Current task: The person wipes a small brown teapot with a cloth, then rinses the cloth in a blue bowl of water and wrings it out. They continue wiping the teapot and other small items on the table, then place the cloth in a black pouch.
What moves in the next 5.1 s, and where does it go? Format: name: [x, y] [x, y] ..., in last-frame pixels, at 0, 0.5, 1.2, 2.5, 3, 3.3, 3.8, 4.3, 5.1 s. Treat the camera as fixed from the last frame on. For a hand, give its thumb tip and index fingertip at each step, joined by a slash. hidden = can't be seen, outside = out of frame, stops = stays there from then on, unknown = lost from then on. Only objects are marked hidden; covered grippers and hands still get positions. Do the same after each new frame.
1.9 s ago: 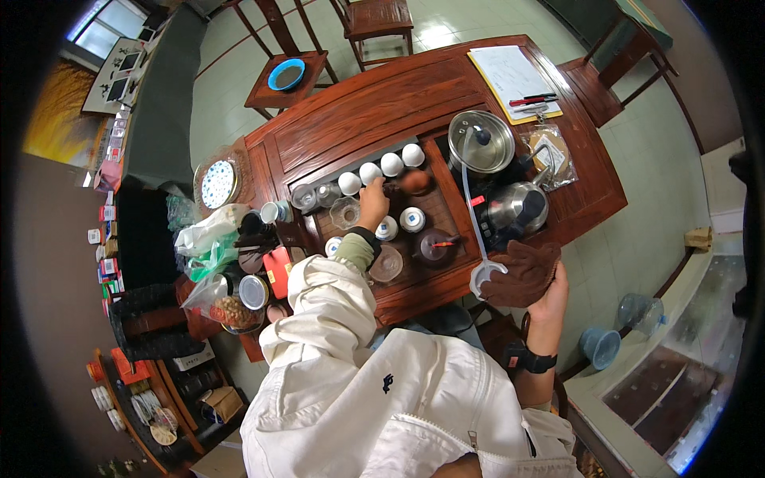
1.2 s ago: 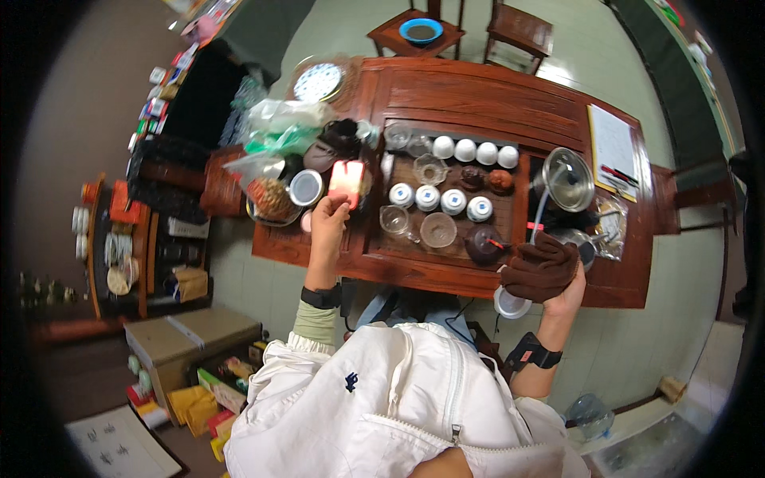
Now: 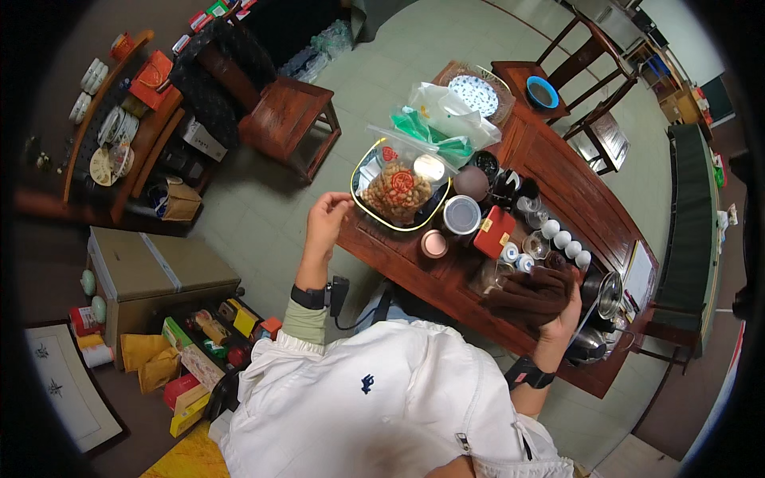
brown cloth: [531, 294] [437, 234] [324, 200] [386, 239] [394, 230] [409, 223] [395, 217] [302, 198] [226, 159]
left hand: [349, 204]/[352, 197] [424, 275]/[433, 239] [313, 213]/[328, 193] [371, 248]/[383, 234] [385, 235]/[394, 218] [401, 224]/[409, 207] [385, 217]/[394, 201] [289, 194]/[307, 183] [206, 161]/[225, 139]
right hand: [573, 274]/[560, 266] [467, 209]/[444, 203] [352, 176]/[339, 174] [397, 231]/[415, 198] [412, 190]/[396, 192] [428, 186]/[414, 182] [420, 185]/[403, 181] [337, 173]/[326, 166] [253, 155]/[254, 146]

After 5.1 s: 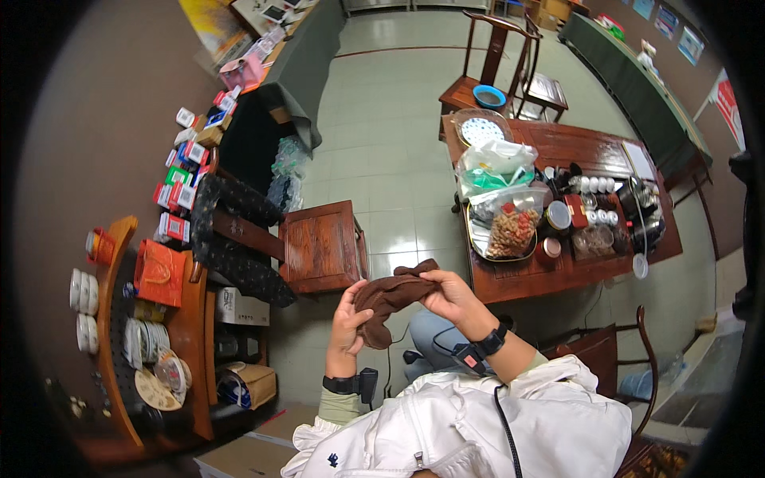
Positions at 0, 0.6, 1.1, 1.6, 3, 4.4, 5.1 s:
brown cloth: [392, 296] [380, 236] [379, 150] [379, 102] [486, 88] [483, 108] [488, 89]
left hand: [373, 311]/[366, 281] [360, 238]/[360, 218] [360, 133]/[364, 130] [367, 96]/[371, 94] [479, 85]/[482, 87] [485, 102]/[479, 109] [492, 85]/[492, 92]
right hand: [424, 274]/[411, 268] [404, 220]/[394, 218] [408, 149]/[397, 147] [398, 103]/[401, 101] [490, 89]/[493, 91] [483, 109]/[483, 107] [484, 91]/[484, 89]

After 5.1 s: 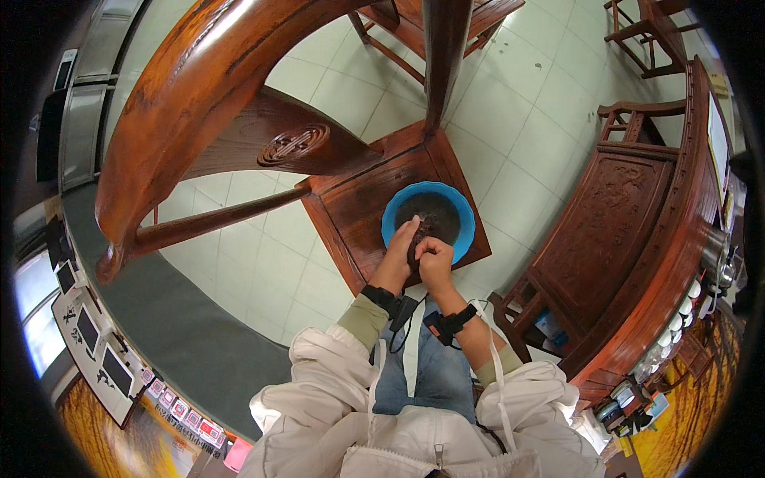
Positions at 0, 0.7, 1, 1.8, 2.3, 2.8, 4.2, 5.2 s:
brown cloth: [422, 240] [430, 224] [430, 229] [426, 240] [425, 242] [433, 224] [445, 247] [429, 250]
left hand: [421, 225]/[425, 215] [418, 228]/[403, 221] [424, 247]/[415, 224] [421, 214]/[421, 211] [422, 219]/[431, 222] [411, 229]/[401, 215] [432, 248]/[429, 227] [413, 242]/[423, 230]
right hand: [424, 255]/[418, 256] [451, 237]/[458, 228] [439, 248]/[442, 232] [434, 246]/[425, 243] [431, 242]/[424, 241] [456, 245]/[464, 233] [474, 272]/[471, 262] [437, 231]/[430, 238]

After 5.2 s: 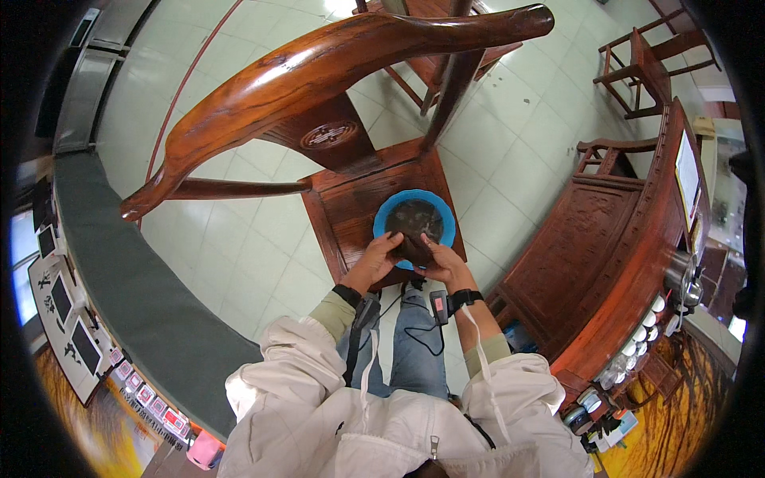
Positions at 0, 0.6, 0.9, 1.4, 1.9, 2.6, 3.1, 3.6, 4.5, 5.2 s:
brown cloth: [414, 249] [413, 249] [415, 243] [416, 243] [413, 246] [426, 264] [420, 261] [414, 253] [423, 285] [413, 302]
left hand: [402, 238]/[410, 230] [423, 228]/[427, 224] [426, 229]/[426, 227] [416, 226]/[408, 224] [416, 213]/[399, 232] [420, 238]/[439, 229] [434, 234]/[436, 232] [417, 225]/[416, 224] [403, 246]/[432, 251] [438, 249]/[424, 275]
right hand: [422, 234]/[415, 240] [403, 253]/[401, 247] [400, 258]/[403, 253] [403, 255]/[416, 250] [417, 251]/[423, 241] [431, 262]/[417, 265] [405, 273]/[407, 276] [400, 257]/[408, 259] [429, 266]/[417, 282] [399, 299]/[405, 308]

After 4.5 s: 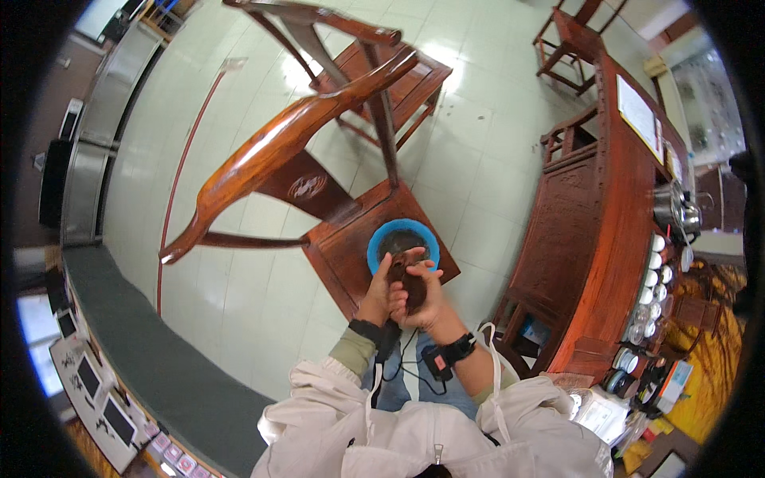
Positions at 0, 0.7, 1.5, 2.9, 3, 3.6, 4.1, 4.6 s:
brown cloth: [409, 286] [403, 300] [392, 279] [388, 303] [390, 300] [387, 271] [387, 262] [382, 254]
left hand: [383, 257]/[409, 256] [406, 248]/[403, 273] [410, 245]/[402, 266] [394, 260]/[403, 246] [410, 259]/[417, 256] [405, 237]/[406, 244] [397, 228]/[398, 237] [377, 229]/[382, 237]
right hand: [409, 269]/[403, 284] [392, 302]/[400, 309] [382, 291]/[385, 295] [384, 292]/[382, 303] [380, 296]/[382, 306] [380, 278]/[385, 289] [387, 272]/[388, 279] [375, 270]/[399, 248]

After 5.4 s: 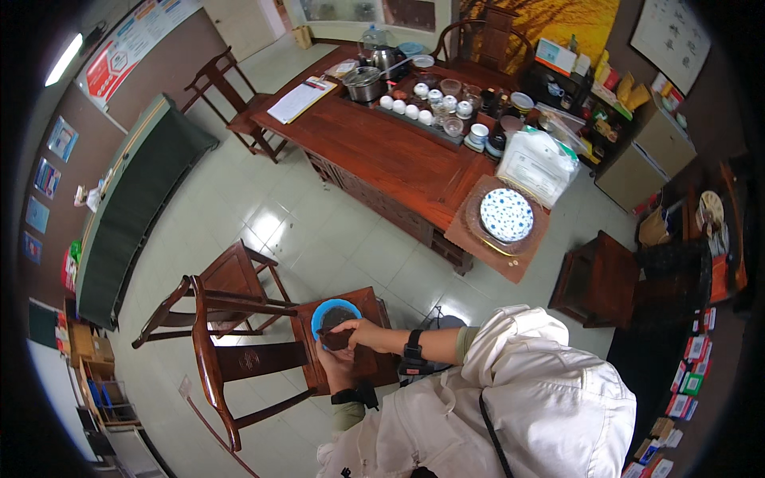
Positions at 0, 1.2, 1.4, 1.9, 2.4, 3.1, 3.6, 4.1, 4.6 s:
brown cloth: [336, 339] [610, 279] [623, 262] [631, 219] [618, 170] [587, 114] [588, 135] [589, 141] [597, 136]
left hand: [320, 336]/[330, 328] [610, 272]/[606, 271] [630, 256]/[627, 253] [628, 198]/[631, 209] [615, 150]/[615, 158] [575, 105]/[578, 109] [574, 125]/[578, 129] [582, 127]/[580, 135] [589, 120]/[590, 127]
right hand: [350, 345]/[331, 333] [625, 285]/[610, 277] [633, 264]/[616, 258] [637, 204]/[624, 200] [620, 163]/[612, 162] [589, 103]/[582, 106] [587, 123]/[581, 126] [594, 133]/[586, 136] [598, 125]/[589, 135]

